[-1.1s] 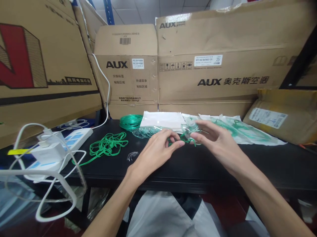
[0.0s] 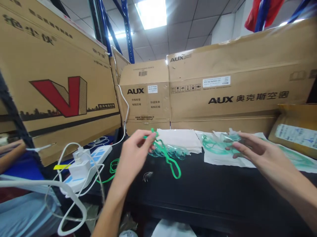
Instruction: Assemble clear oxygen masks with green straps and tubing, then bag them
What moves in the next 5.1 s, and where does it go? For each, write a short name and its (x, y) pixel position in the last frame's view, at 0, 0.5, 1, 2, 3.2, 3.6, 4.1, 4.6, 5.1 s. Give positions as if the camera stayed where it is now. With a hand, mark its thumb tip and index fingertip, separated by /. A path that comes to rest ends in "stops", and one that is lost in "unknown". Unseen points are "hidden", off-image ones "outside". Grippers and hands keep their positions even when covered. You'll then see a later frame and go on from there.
clear oxygen mask: (230, 142) (207, 158) (199, 159) (200, 157) (195, 171) (198, 165) (199, 169) (204, 172) (207, 175)
green elastic strap: (167, 157) (130, 158) hidden hidden hidden hidden hidden hidden hidden
metal nose clip: hidden hidden hidden (199, 156) (193, 167) (197, 160) (196, 160) (200, 161) (199, 169)
left hand: (158, 135)/(157, 138) (126, 146)/(122, 143) (197, 164)/(194, 165) (196, 161)/(195, 157) (197, 166)/(198, 163) (198, 161)/(197, 164) (199, 164)/(200, 170) (202, 164)/(203, 170) (205, 178)/(206, 164)
right hand: (233, 142)/(232, 135) (206, 162)/(201, 151) (198, 159)/(194, 151) (207, 150)/(202, 151) (196, 164)/(189, 159) (199, 160)/(192, 156) (198, 163)/(190, 162) (200, 163)/(193, 161) (202, 161)/(200, 172)

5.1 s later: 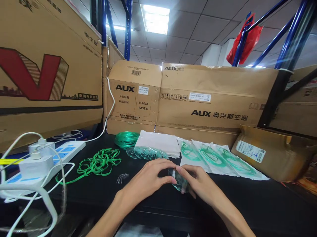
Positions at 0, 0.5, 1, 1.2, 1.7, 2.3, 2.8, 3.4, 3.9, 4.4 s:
clear oxygen mask: (180, 180) (184, 172) (180, 175) (178, 176) (176, 180) (179, 183) (166, 151) (163, 155) (161, 154) (168, 157)
metal nose clip: (174, 174) (172, 170) (152, 173) (145, 174) (127, 177) hidden hidden hidden hidden hidden
left hand: (178, 182)/(181, 169) (176, 178)/(178, 167) (167, 177)/(168, 174) (142, 186)/(142, 183) (128, 172)/(125, 174) (137, 170)/(137, 167) (158, 154)/(160, 149) (158, 155)/(159, 150) (157, 154)/(159, 149) (170, 162)/(171, 154)
right hand: (178, 166)/(175, 176) (178, 178)/(177, 170) (176, 177)/(176, 174) (175, 179)/(175, 174) (175, 184)/(174, 176) (181, 190)/(175, 178) (169, 153)/(168, 146) (166, 156)/(163, 152) (165, 159)/(162, 148) (244, 171)/(248, 180)

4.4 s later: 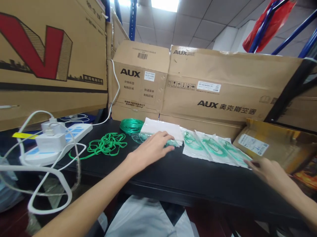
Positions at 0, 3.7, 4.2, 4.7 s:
white and clear packaging bag: (236, 155) (223, 157) (162, 125) (166, 130)
left hand: (174, 147)/(175, 141) (192, 141)/(186, 151) (149, 117)/(146, 117) (160, 132)/(159, 129)

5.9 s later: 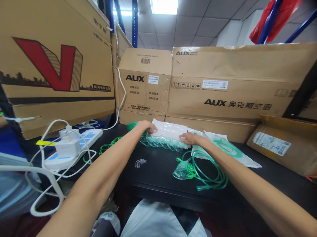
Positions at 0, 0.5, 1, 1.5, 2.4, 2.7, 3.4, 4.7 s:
clear oxygen mask: (182, 172) (182, 172) (182, 172) (187, 166) (190, 168) (192, 170) (188, 159) (164, 165)
coiled green tubing: (209, 169) (209, 169) (209, 169) (209, 177) (214, 186) stops
green elastic strap: (189, 170) (189, 170) (189, 170) (192, 178) (196, 182) (194, 187) hidden (169, 156)
right hand: (180, 142)/(180, 139) (182, 138)/(181, 134) (199, 153)/(194, 150) (193, 165)/(191, 168) (196, 168)/(198, 175) (195, 170)/(198, 176) (198, 167)/(202, 176) (227, 209)/(221, 209)

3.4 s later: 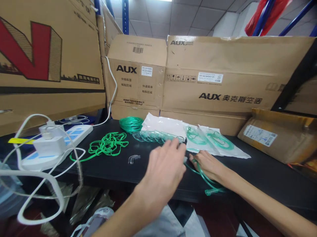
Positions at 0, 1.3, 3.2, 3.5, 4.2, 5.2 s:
clear oxygen mask: (182, 153) (158, 160) stops
coiled green tubing: (209, 176) (208, 178) (224, 187) (224, 173) (188, 133) (135, 107)
green elastic strap: hidden (163, 151) (169, 158) stops
left hand: (179, 162)/(182, 157) (188, 160)/(191, 162) (199, 183)/(203, 170) (205, 168)/(194, 150) (176, 132)/(176, 134) (129, 104)/(128, 107)
right hand: (193, 161)/(196, 168) (220, 199)/(214, 199) unknown

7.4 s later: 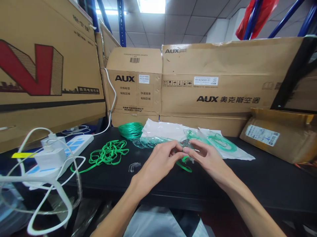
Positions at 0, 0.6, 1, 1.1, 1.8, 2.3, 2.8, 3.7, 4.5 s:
clear oxygen mask: (186, 148) (214, 141) (189, 153) (190, 155) (191, 155) (228, 138) (189, 162) (185, 161) (180, 150)
green elastic strap: (184, 164) (184, 163) (180, 172) (180, 168) (182, 163) (180, 162) (178, 166) hidden hidden
left hand: (186, 154)/(184, 157) (179, 159)/(176, 159) (186, 156)/(184, 157) (184, 158)/(181, 162) (187, 157)/(184, 163) (183, 159)/(181, 163) (186, 172)/(183, 168) (180, 154)/(177, 162) (180, 146)/(185, 148)
right hand: (184, 148)/(185, 148) (209, 140)/(210, 136) (188, 159)/(187, 152) (187, 161)/(184, 153) (189, 158)/(186, 150) (224, 131)/(223, 134) (184, 159)/(185, 162) (180, 162)/(178, 157) (183, 149)/(179, 142)

